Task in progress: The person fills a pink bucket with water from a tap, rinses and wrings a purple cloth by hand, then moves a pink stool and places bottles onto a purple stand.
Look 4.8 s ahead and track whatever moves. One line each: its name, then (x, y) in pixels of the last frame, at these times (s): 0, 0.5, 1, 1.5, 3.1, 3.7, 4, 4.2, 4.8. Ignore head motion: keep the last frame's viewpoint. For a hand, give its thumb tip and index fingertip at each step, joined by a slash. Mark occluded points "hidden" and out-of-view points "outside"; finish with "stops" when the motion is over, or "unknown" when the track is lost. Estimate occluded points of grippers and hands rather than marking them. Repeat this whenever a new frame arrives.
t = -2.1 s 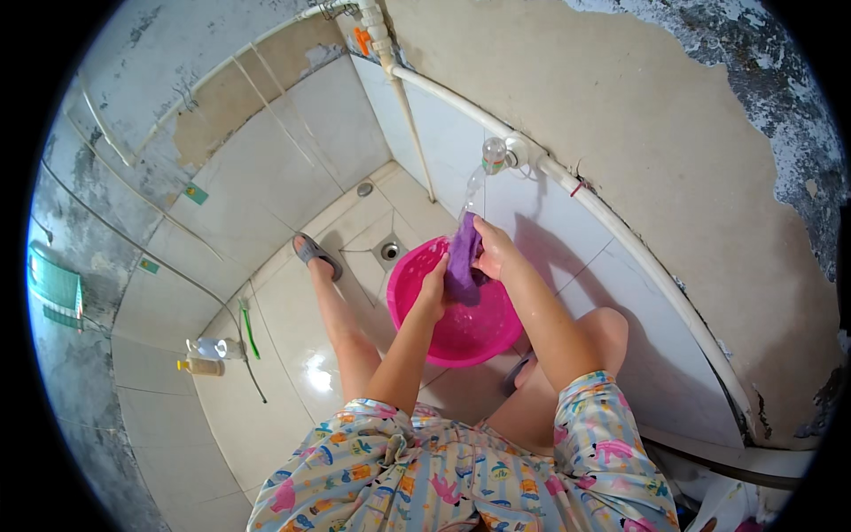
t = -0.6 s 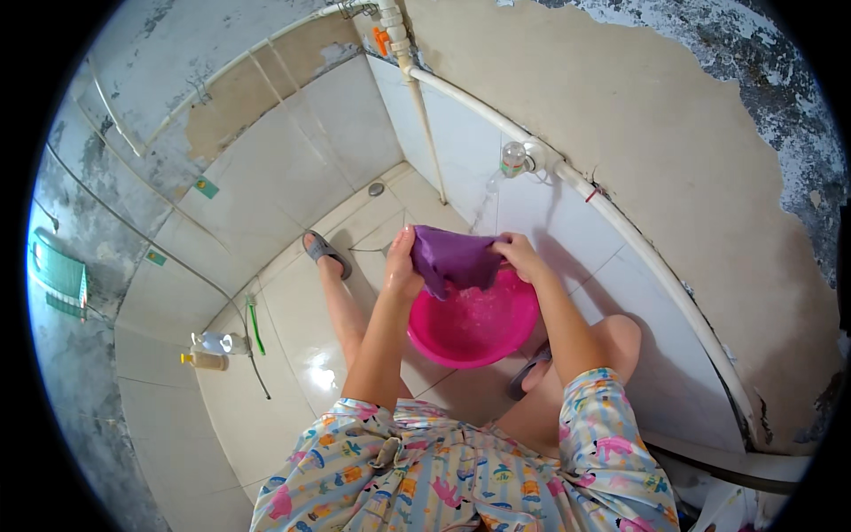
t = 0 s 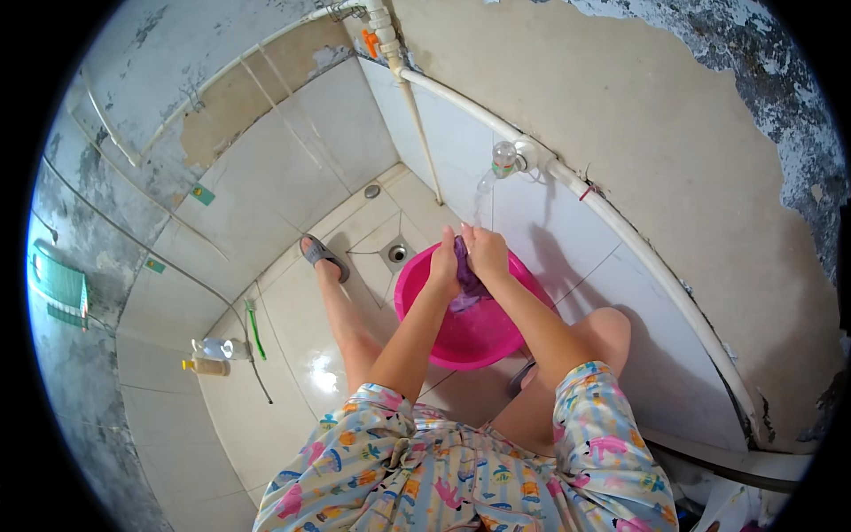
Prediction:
purple cloth: (465, 273) (453, 264) (466, 269) (468, 284) (455, 265) (464, 261) (470, 264) (479, 264) (482, 270)
left hand: (443, 226)/(467, 235) (448, 229)/(451, 226) (449, 224)/(463, 225) (460, 237)/(475, 246) (426, 214)/(442, 214) (456, 248)/(473, 254) (448, 256)/(461, 251) (460, 241)/(480, 237) (495, 290)/(495, 275)
right hand: (458, 225)/(467, 239) (469, 251)/(467, 247) (467, 229)/(466, 230) (465, 223)/(471, 235) (471, 240)/(454, 264) (465, 267)/(470, 251) (453, 263)/(466, 249) (479, 236)/(484, 235) (473, 250)/(478, 248)

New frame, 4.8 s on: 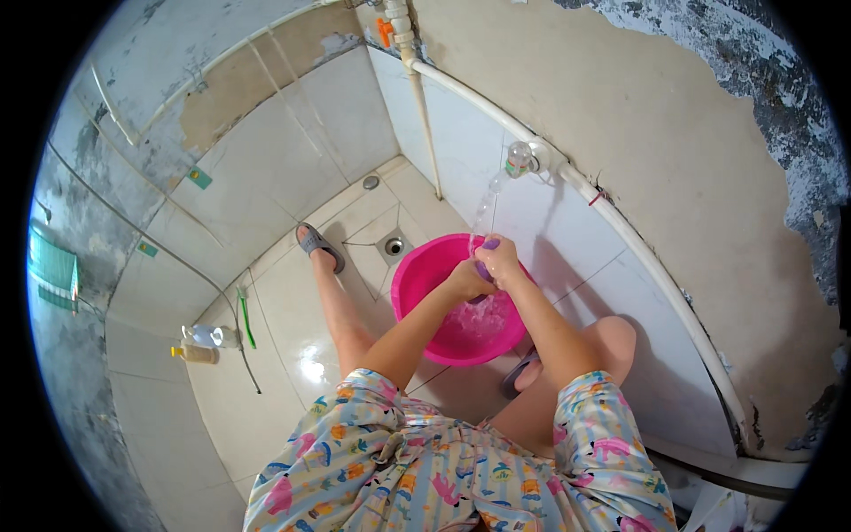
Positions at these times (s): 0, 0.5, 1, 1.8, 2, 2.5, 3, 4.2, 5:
purple cloth: (484, 269) (465, 264) (453, 294) (471, 293) (477, 296) (489, 312) (480, 290) (423, 310) (407, 298)
pink plastic basin: (461, 301) (461, 301) (461, 301) (461, 301) (461, 301) (461, 301) (461, 301) (469, 293) (440, 260)
left hand: (496, 289)/(497, 274) (479, 275)/(472, 269) (466, 295)/(463, 297) (486, 302)/(492, 304) (498, 307)/(494, 307) (489, 315)/(477, 316) (497, 311)/(491, 314) (438, 318)/(427, 320) (422, 293)/(419, 295)
right hand: (475, 248)/(481, 246) (514, 196)/(523, 202) (495, 157)/(497, 166) (450, 285)/(452, 271) (459, 290)/(461, 280) (481, 295)/(488, 292) (459, 274)/(469, 273) (500, 335)/(514, 329) (484, 270)/(492, 263)

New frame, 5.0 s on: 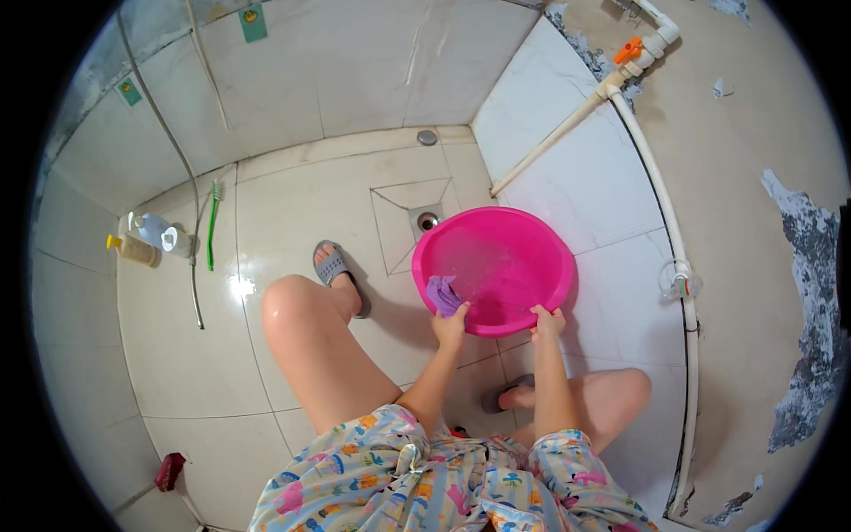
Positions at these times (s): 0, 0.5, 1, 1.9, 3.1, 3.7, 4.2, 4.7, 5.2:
purple cloth: (444, 295) (457, 291) (454, 284) (454, 275) (456, 271) stops
pink plastic basin: (493, 271) (500, 267) (494, 254) (492, 248) (490, 243) stops
left hand: (467, 299)/(455, 297) (476, 297)/(463, 297) (476, 288)/(466, 289) (476, 275)/(466, 277) stops
right hand: (533, 304)/(542, 299) (540, 298)/(548, 293) (539, 281)/(546, 275) (539, 267)/(544, 262) (542, 257)/(548, 254) (541, 254)/(547, 251) stops

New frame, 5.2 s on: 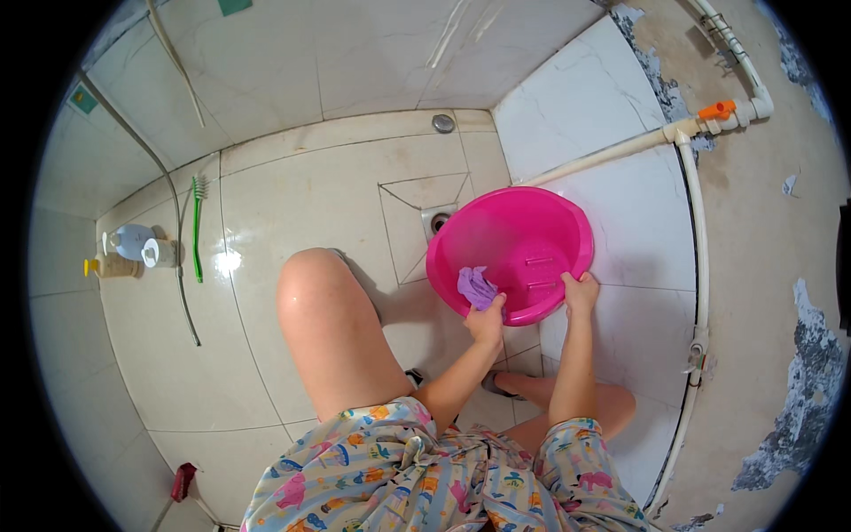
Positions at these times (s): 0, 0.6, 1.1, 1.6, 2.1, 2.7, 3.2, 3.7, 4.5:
right hand: (565, 271)/(568, 273) (562, 266)/(564, 274) (555, 266)/(557, 269) (551, 269)/(554, 273) (546, 273)/(550, 281) (543, 271)/(546, 278) (544, 270)/(547, 279) (547, 269)/(552, 281) (550, 266)/(554, 277)

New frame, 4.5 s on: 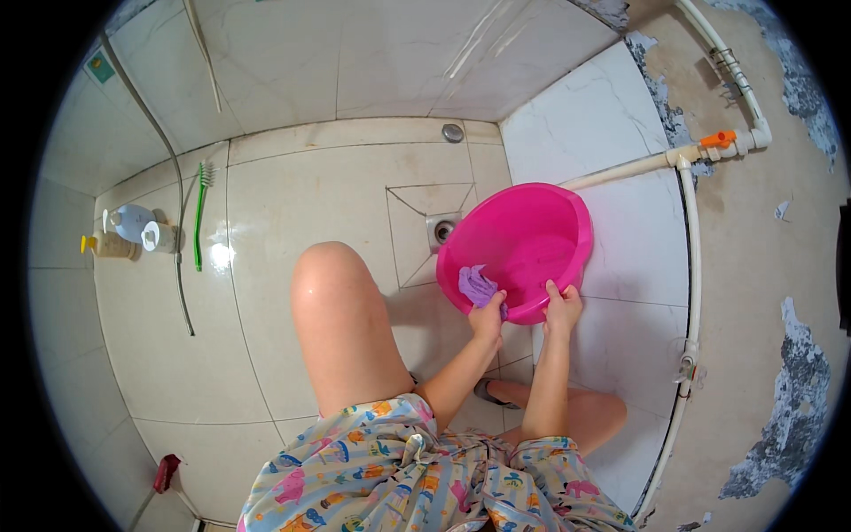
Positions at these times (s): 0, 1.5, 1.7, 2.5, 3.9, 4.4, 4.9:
purple cloth: (479, 286) (471, 302) (471, 293) (461, 298) (472, 296) (477, 293) (480, 292)
pink plastic basin: (515, 253) (506, 277) (516, 256) (515, 251) (507, 245) (508, 238) (508, 232)
left hand: (500, 288)/(495, 289) (495, 308)/(480, 305) (495, 297)/(490, 293) (488, 304)/(476, 300) (498, 299)/(490, 299) (499, 296)/(492, 296) (501, 293)/(498, 295)
right hand: (549, 278)/(553, 288) (549, 305)/(551, 306) (551, 289)/(552, 291) (545, 317)/(549, 313) (548, 263)/(554, 279) (547, 253)/(551, 264) (544, 245)/(550, 250)

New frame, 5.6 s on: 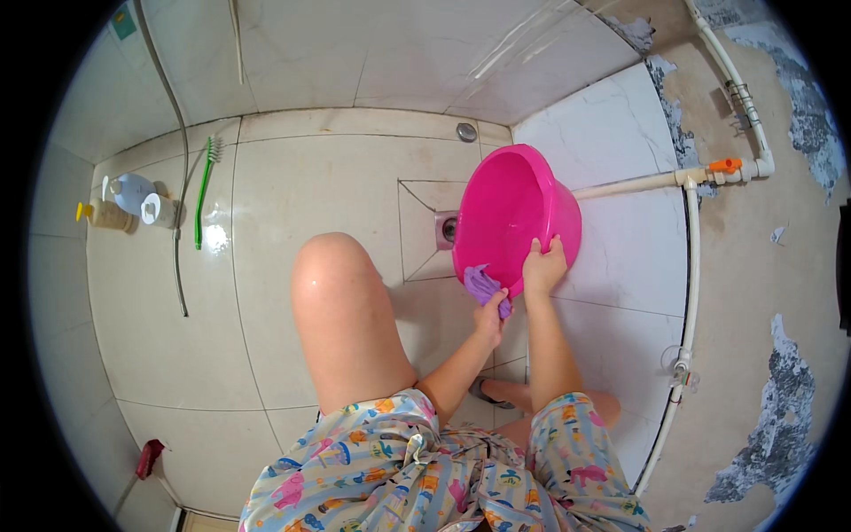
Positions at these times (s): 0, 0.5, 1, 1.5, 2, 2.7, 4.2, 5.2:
purple cloth: (484, 286) (469, 282) (475, 286) (461, 304) (525, 309) (581, 364) (557, 390) (467, 324)
pink plastic basin: (516, 225) (503, 210) (514, 218) (551, 280) (585, 350) (601, 424) (565, 448) (521, 344)
clear plastic tap handle: (685, 378) (685, 378) (685, 378) (685, 378) (685, 378) (687, 364) (678, 347) (674, 347)
left hand: (505, 288)/(503, 288) (492, 283)/(493, 281) (496, 284)/(496, 285) (482, 297)/(480, 302) (540, 324)/(535, 321) (584, 383)/(575, 368) (559, 405)/(555, 405) (488, 344)/(480, 336)
right hand: (536, 238)/(550, 234) (497, 231)/(510, 229) (517, 237)/(530, 234) (579, 329)/(573, 343) (605, 392)/(603, 397) (680, 380)/(684, 375) (682, 379)/(675, 380) (535, 380)/(509, 373)

